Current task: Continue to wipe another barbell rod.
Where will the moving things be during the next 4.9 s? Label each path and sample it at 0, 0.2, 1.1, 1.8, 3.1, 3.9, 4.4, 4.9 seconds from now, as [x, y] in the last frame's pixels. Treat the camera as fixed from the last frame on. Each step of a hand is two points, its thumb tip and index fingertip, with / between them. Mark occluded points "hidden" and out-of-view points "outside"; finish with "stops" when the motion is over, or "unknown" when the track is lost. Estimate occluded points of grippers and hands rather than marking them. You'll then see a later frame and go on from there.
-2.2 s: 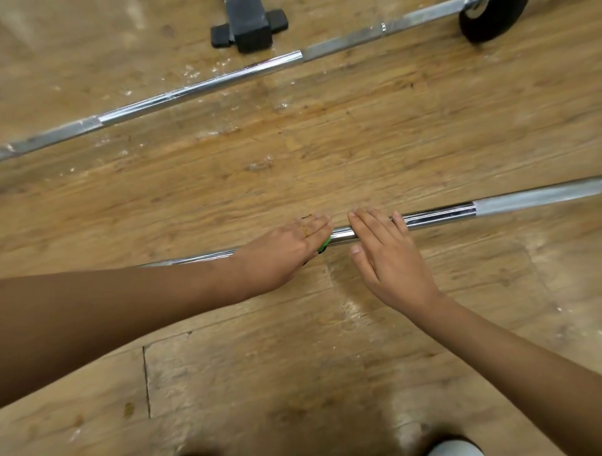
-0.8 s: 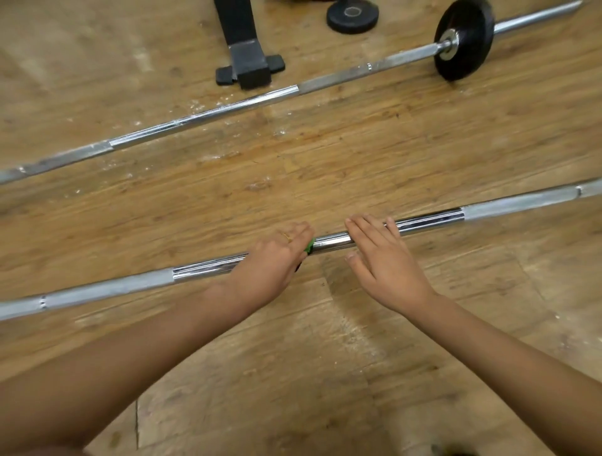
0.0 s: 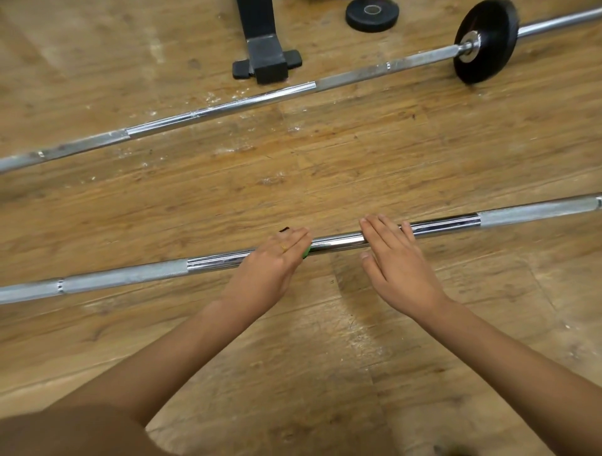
green and black cleaning cloth: [298, 246] [309, 246] [298, 252] [298, 252] [261, 241] [278, 265] [284, 278] [277, 285]
steel barbell with large black plates: [337, 243] [337, 241] [334, 246] [336, 250] [336, 245] [335, 260] [339, 277] [343, 291]
left hand: [293, 262]/[307, 236] [305, 251]/[314, 225] [296, 252]/[306, 228] [288, 267]/[302, 239] [264, 280]/[282, 245] [278, 277]/[284, 255] [278, 297]/[282, 271] [279, 334]/[299, 298]
right hand: [366, 251]/[364, 219] [367, 252]/[364, 219] [365, 256]/[362, 221] [359, 266]/[362, 228] [359, 269]/[363, 222] [363, 293]/[365, 236] [370, 315]/[372, 254] [376, 334]/[378, 271]

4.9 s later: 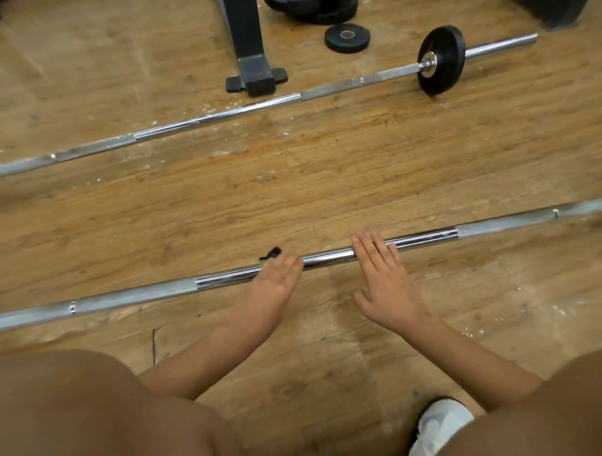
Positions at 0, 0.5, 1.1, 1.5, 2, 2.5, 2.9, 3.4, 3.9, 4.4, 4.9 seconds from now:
green and black cleaning cloth: [273, 256] [309, 289] [310, 280] [295, 274] [278, 265] [257, 238] [260, 226] [269, 210] [238, 215] [231, 223] [210, 234]
steel barbell with large black plates: [329, 258] [337, 275] [342, 287] [342, 283] [336, 266] [329, 241] [322, 228] [322, 215] [323, 213] [320, 217] [323, 222]
left hand: [276, 298]/[292, 265] [307, 291]/[319, 260] [307, 306]/[332, 286] [289, 298]/[312, 276] [271, 297]/[297, 272] [246, 270]/[274, 241] [240, 258]/[272, 231] [268, 230]/[290, 213] [245, 251]/[259, 216] [246, 253]/[254, 222] [225, 251]/[229, 225]
right hand: [357, 291]/[357, 239] [362, 308]/[363, 256] [366, 323]/[367, 268] [367, 323]/[364, 266] [357, 301]/[358, 248] [345, 267]/[348, 217] [343, 252]/[344, 204] [343, 239]/[340, 192] [345, 230]/[337, 191] [306, 249]/[289, 204] [306, 258]/[291, 211]

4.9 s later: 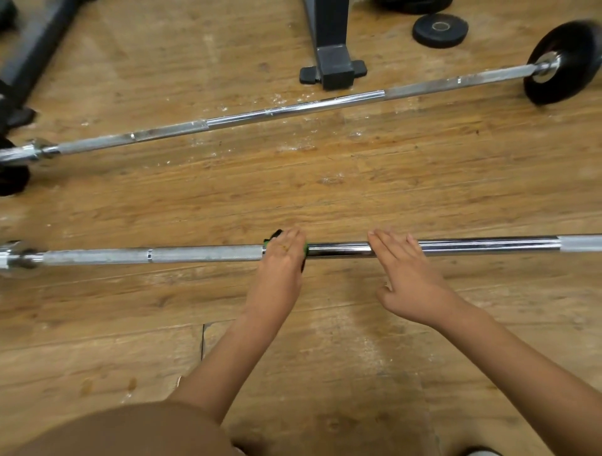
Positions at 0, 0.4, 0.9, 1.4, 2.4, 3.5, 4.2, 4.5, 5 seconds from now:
green and black cleaning cloth: [277, 241] [279, 248] [303, 261] [298, 285] [298, 324] [289, 351] [284, 324] [282, 313] [272, 278]
steel barbell with large black plates: [406, 247] [410, 257] [416, 272] [418, 290] [425, 328] [444, 371] [438, 348] [433, 325] [419, 292]
left hand: [290, 261]/[299, 233] [292, 275]/[303, 245] [311, 297]/[330, 267] [296, 296]/[307, 270] [289, 332]/[300, 305] [287, 387]/[317, 365] [279, 359]/[308, 331] [273, 343]/[302, 316] [267, 310]/[292, 281]
right hand: [380, 284]/[370, 228] [380, 298]/[371, 239] [383, 321]/[373, 259] [375, 315]/[377, 270] [382, 360]/[386, 315] [387, 406]/[392, 358] [389, 382]/[390, 336] [382, 360]/[385, 313] [375, 326]/[380, 280]

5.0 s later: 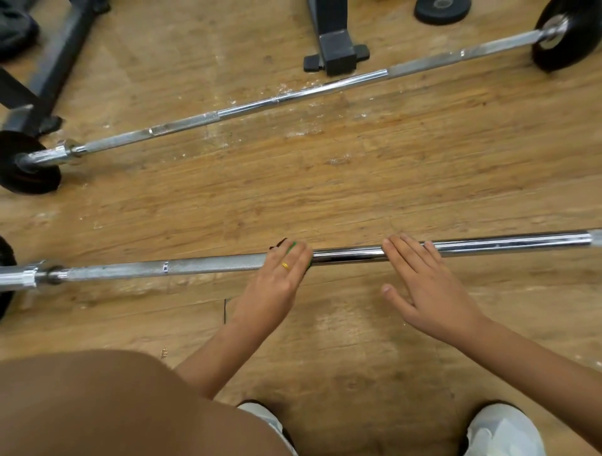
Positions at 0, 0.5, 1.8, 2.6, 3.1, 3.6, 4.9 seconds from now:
green and black cleaning cloth: [285, 246] [277, 237] [252, 254] [297, 246] [286, 246] [257, 242] [268, 246]
steel barbell with large black plates: [425, 250] [417, 233] [426, 234] [400, 233] [389, 236] [403, 233] [401, 236]
left hand: [282, 277]/[303, 248] [273, 256]/[286, 234] [241, 261]/[257, 235] [277, 248]/[300, 227] [267, 263]/[286, 234] [243, 267]/[260, 233] [263, 247]/[272, 222]
right hand: [385, 285]/[387, 243] [382, 264]/[382, 222] [376, 266]/[384, 228] [366, 252]/[378, 227] [351, 251]/[375, 224] [307, 264]/[312, 228] [311, 277]/[307, 225]

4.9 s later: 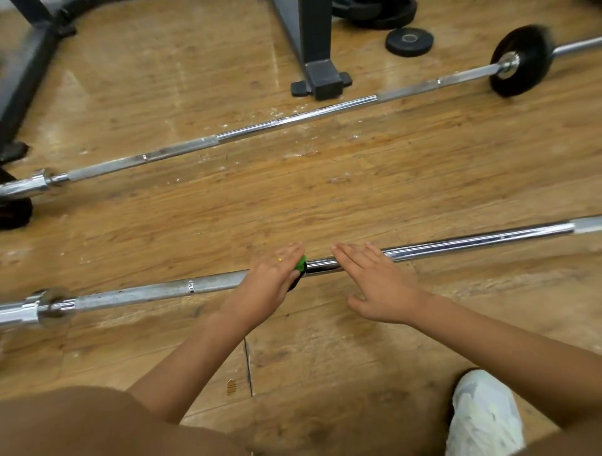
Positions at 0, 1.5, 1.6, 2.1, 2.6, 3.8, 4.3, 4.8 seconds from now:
green and black cleaning cloth: [298, 268] [288, 265] [286, 266] [274, 249] [266, 239] [284, 236] [271, 239] [275, 264]
steel barbell with large black plates: [433, 248] [442, 245] [441, 244] [438, 238] [432, 226] [427, 212] [426, 221] [437, 238]
left hand: [293, 270]/[299, 243] [272, 285]/[291, 251] [273, 282]/[286, 249] [274, 281]/[293, 248] [265, 273]/[286, 238] [273, 244]/[280, 217] [283, 266]/[297, 235] [275, 274]/[285, 248]
right hand: [349, 296]/[334, 244] [351, 292]/[333, 241] [352, 291]/[334, 241] [349, 283]/[332, 232] [344, 270]/[329, 219] [337, 257]/[326, 207] [330, 267]/[328, 216] [337, 290]/[333, 237]

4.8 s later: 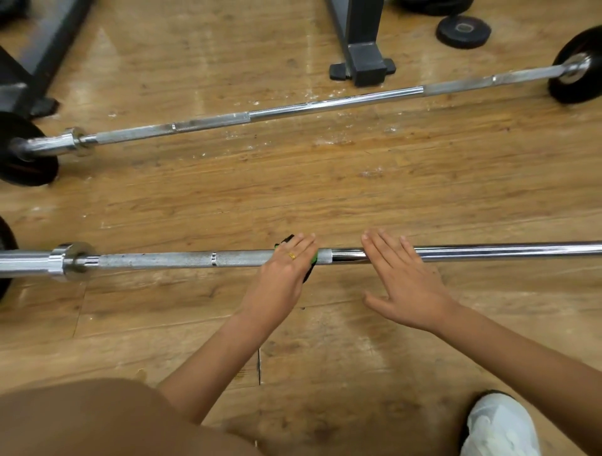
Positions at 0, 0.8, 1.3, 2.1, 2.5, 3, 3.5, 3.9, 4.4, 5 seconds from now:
green and black cleaning cloth: [301, 256] [312, 298] [310, 317] [301, 297] [310, 295] [272, 293] [263, 274] [281, 283] [289, 276] [276, 252]
steel barbell with large black plates: [483, 252] [501, 297] [506, 319] [504, 318] [502, 318] [500, 304] [499, 287] [495, 281] [494, 276] [486, 264]
left hand: [299, 266]/[313, 240] [306, 307]/[323, 283] [297, 324]/[326, 302] [295, 335]/[327, 307] [302, 334]/[334, 305] [254, 316]/[269, 277] [256, 315]/[288, 281] [258, 294]/[282, 262] [265, 286]/[287, 253] [259, 294]/[298, 256]
right hand: [363, 291]/[365, 235] [383, 338]/[374, 280] [387, 358]/[376, 302] [390, 310]/[388, 284] [389, 309]/[384, 285] [388, 296]/[382, 278] [387, 280]/[385, 253] [384, 282]/[382, 245] [381, 279]/[381, 247] [383, 266]/[377, 231]

